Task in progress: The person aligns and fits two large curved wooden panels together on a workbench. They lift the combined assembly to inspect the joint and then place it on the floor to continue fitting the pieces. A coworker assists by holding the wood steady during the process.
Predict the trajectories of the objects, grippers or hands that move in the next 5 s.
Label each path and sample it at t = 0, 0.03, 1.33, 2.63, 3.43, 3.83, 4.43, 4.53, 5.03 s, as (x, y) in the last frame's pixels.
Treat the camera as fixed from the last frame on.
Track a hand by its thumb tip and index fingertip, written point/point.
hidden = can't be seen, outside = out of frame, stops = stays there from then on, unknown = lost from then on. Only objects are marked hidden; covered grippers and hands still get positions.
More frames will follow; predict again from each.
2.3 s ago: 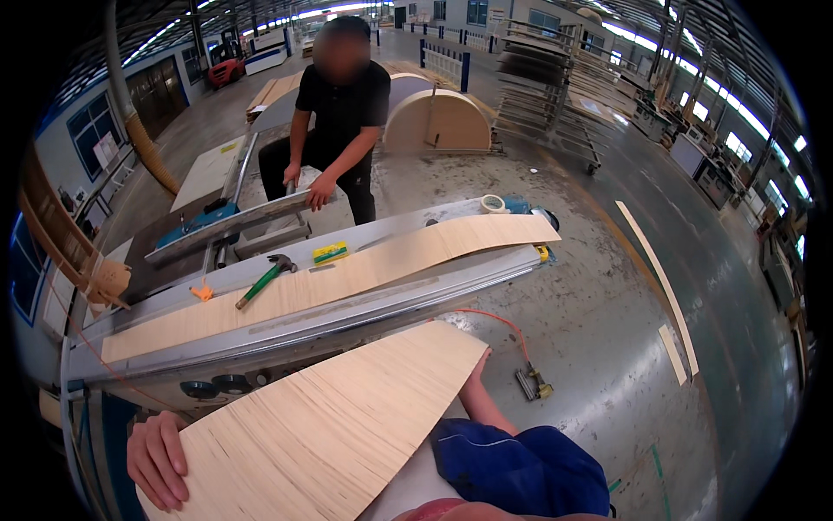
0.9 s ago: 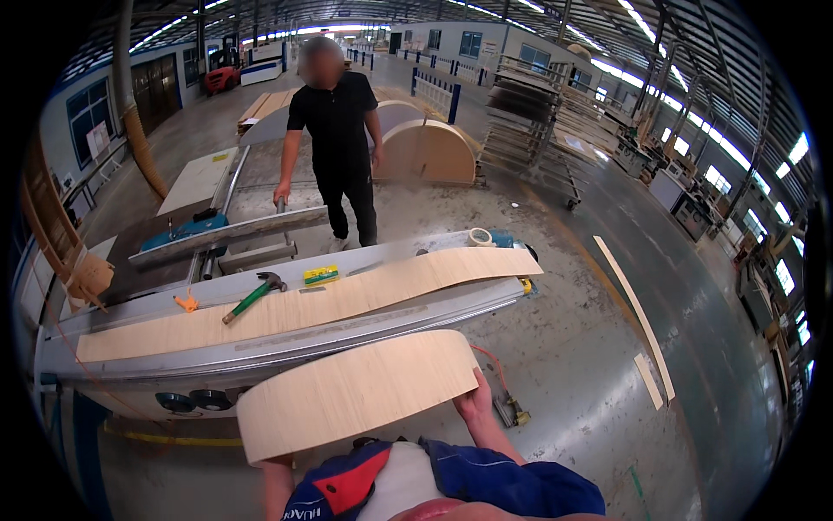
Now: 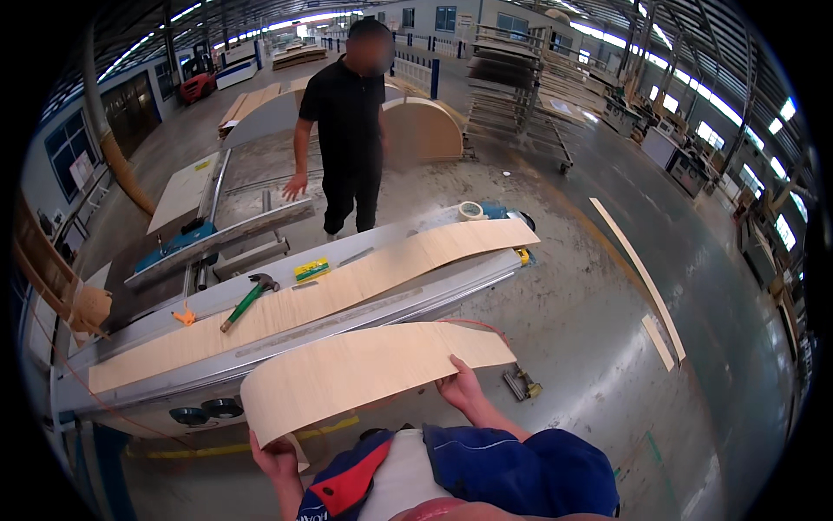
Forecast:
wide flexible wood veneer strip: (358, 371) (358, 372) (382, 381) stops
left hand: (256, 433)/(265, 421) (251, 432)/(261, 418) (312, 403)/(326, 393) (326, 402)/(344, 401) (330, 403)/(346, 409) (331, 406)/(349, 407) (328, 403)/(347, 406) (330, 404)/(352, 409) (335, 402)/(357, 406)
right hand: (456, 357)/(442, 352) (456, 359)/(443, 354) (477, 399)/(468, 393) (475, 408)/(471, 405) stops

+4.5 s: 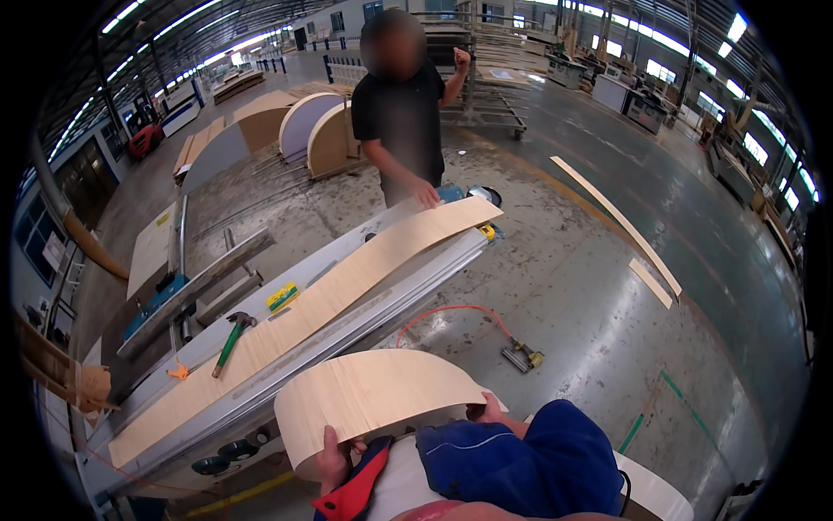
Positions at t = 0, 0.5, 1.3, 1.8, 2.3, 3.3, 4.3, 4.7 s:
wide flexible wood veneer strip: (377, 391) (380, 386) (379, 389) (381, 389) (381, 392) (403, 368) (473, 336) (511, 398)
left hand: (324, 425)/(347, 425) (329, 421)/(352, 421) (326, 424)/(351, 425) (329, 425)/(355, 427) (325, 427)/(353, 425) (348, 397)/(366, 389) (335, 371)/(349, 401) (348, 385)/(344, 420)
right hand: (478, 394)/(473, 392) (482, 395)/(476, 393) (480, 395)/(477, 394) (481, 397)/(477, 395) (482, 395)/(478, 394) (504, 372)/(495, 367) (622, 363)/(613, 334) (664, 480)/(667, 450)

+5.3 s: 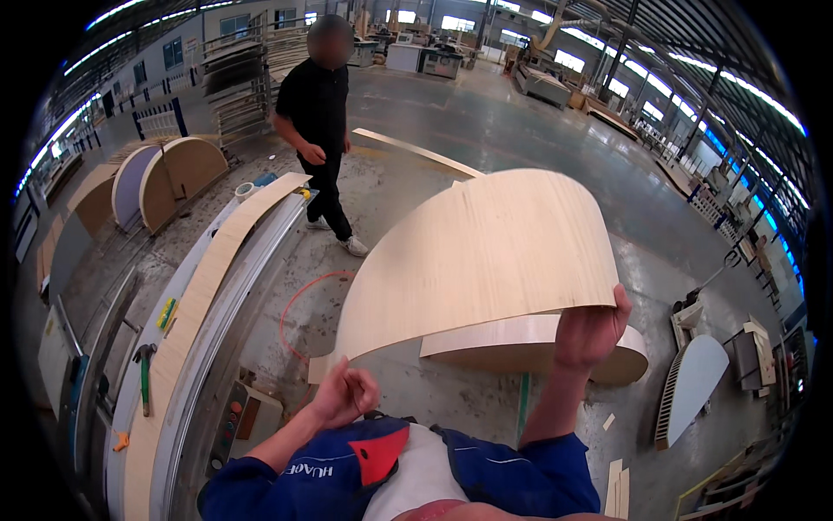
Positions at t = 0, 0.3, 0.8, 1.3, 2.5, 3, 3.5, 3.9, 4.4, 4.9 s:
wide flexible wood veneer strip: (488, 247) (558, 256) (636, 318) (693, 289) (476, 241) (528, 258) (525, 259) (604, 337) (682, 324) (660, 302)
left hand: (351, 358)/(367, 388) (505, 370)/(533, 325) (578, 346)/(618, 317) (658, 295)/(654, 286) unknown
right hand: (623, 288)/(607, 256) (617, 303)/(606, 254) (608, 340)/(620, 299) (588, 368)/(599, 323) (493, 415)/(480, 407) (572, 438)/(572, 433) (643, 463)/(646, 447) (688, 476)/(692, 460) (745, 413)/(746, 404) (743, 343)/(740, 335)

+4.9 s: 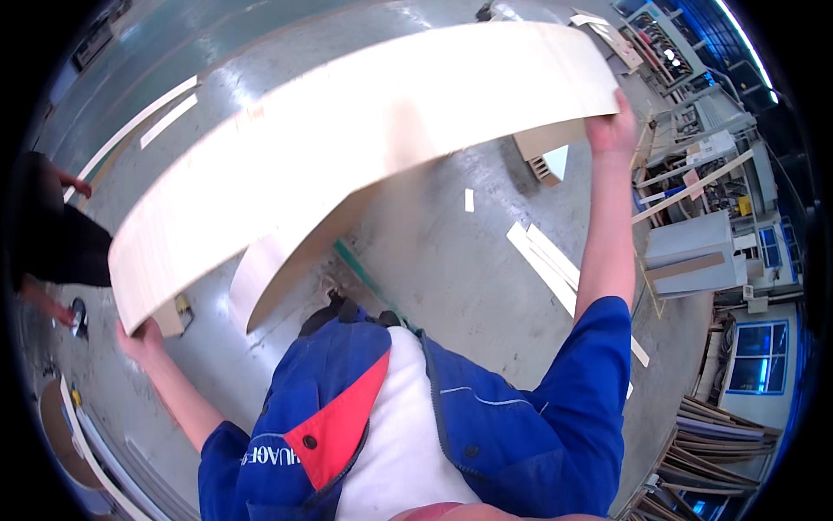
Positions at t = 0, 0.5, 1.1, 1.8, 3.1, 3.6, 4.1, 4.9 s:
wide flexible wood veneer strip: (351, 124) (359, 76) (410, 65) (401, 97) (370, 127) (351, 147) (322, 176) (298, 239)
left hand: (117, 320)/(120, 306) (129, 273)/(134, 261) (156, 227)/(163, 217) (167, 209)/(174, 212) (148, 277)/(156, 270) (187, 279)/(197, 266) (232, 270)/(238, 262) (234, 319)/(234, 317)
right hand: (621, 87)/(604, 70) (544, 37)/(532, 28) (519, 46)/(511, 43) (469, 77)/(464, 77) (438, 112)/(432, 115) (428, 133)/(425, 135) (379, 169)/(375, 171) (382, 194)/(382, 197)

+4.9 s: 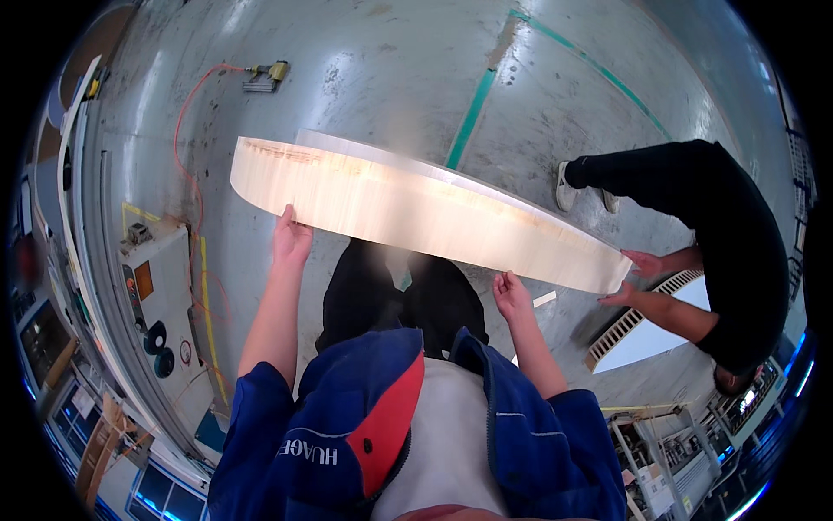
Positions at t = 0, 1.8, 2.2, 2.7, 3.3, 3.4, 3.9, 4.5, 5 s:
wide flexible wood veneer strip: (416, 215) (391, 199) (378, 200) (337, 183) (324, 188) (319, 180) (319, 158) (297, 143) (279, 139)
left hand: (288, 206)/(291, 197) (331, 196)/(337, 192) (319, 183)/(327, 187) (247, 169)/(256, 171) (205, 154)/(215, 161) (215, 141)/(225, 149) (288, 120)/(292, 120) (276, 108)/(288, 105) (254, 111)/(270, 94)
right hand: (510, 271)/(507, 272) (438, 247)/(438, 198) (372, 249)/(385, 222) (348, 207)/(349, 208) (315, 213)/(335, 205) (314, 211)/(336, 202) (330, 184)/(337, 175) (303, 179)/(302, 174) (300, 181)/(295, 176)

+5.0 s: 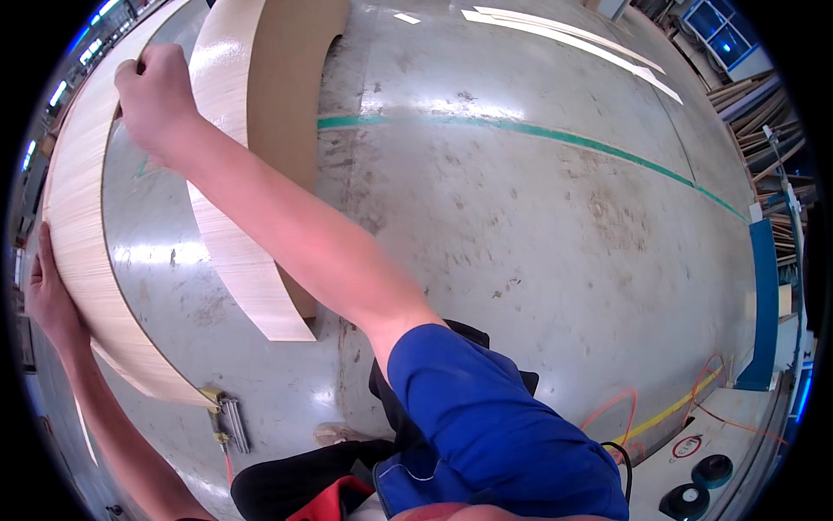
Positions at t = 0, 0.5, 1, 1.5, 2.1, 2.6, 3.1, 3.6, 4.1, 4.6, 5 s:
wide flexible wood veneer strip: (81, 156) (89, 186) (165, 330) (244, 277) (258, 239) (258, 318) (274, 309) (249, 231) (251, 232) (251, 232) (274, 289)
left hand: (47, 231)/(58, 233) (58, 241)/(74, 250) (79, 251)/(103, 263) (199, 258)/(207, 274) (243, 289)/(252, 305) (211, 302)/(213, 302) (234, 297)/(240, 307) (268, 324)/(268, 331) (272, 330)/(269, 330) (270, 327)/(268, 329) (262, 329)/(263, 331)
right hand: (132, 64)/(129, 92) (131, 81)/(131, 110) (147, 97)/(139, 102) (232, 177)/(234, 180) (256, 170)/(271, 165) unknown

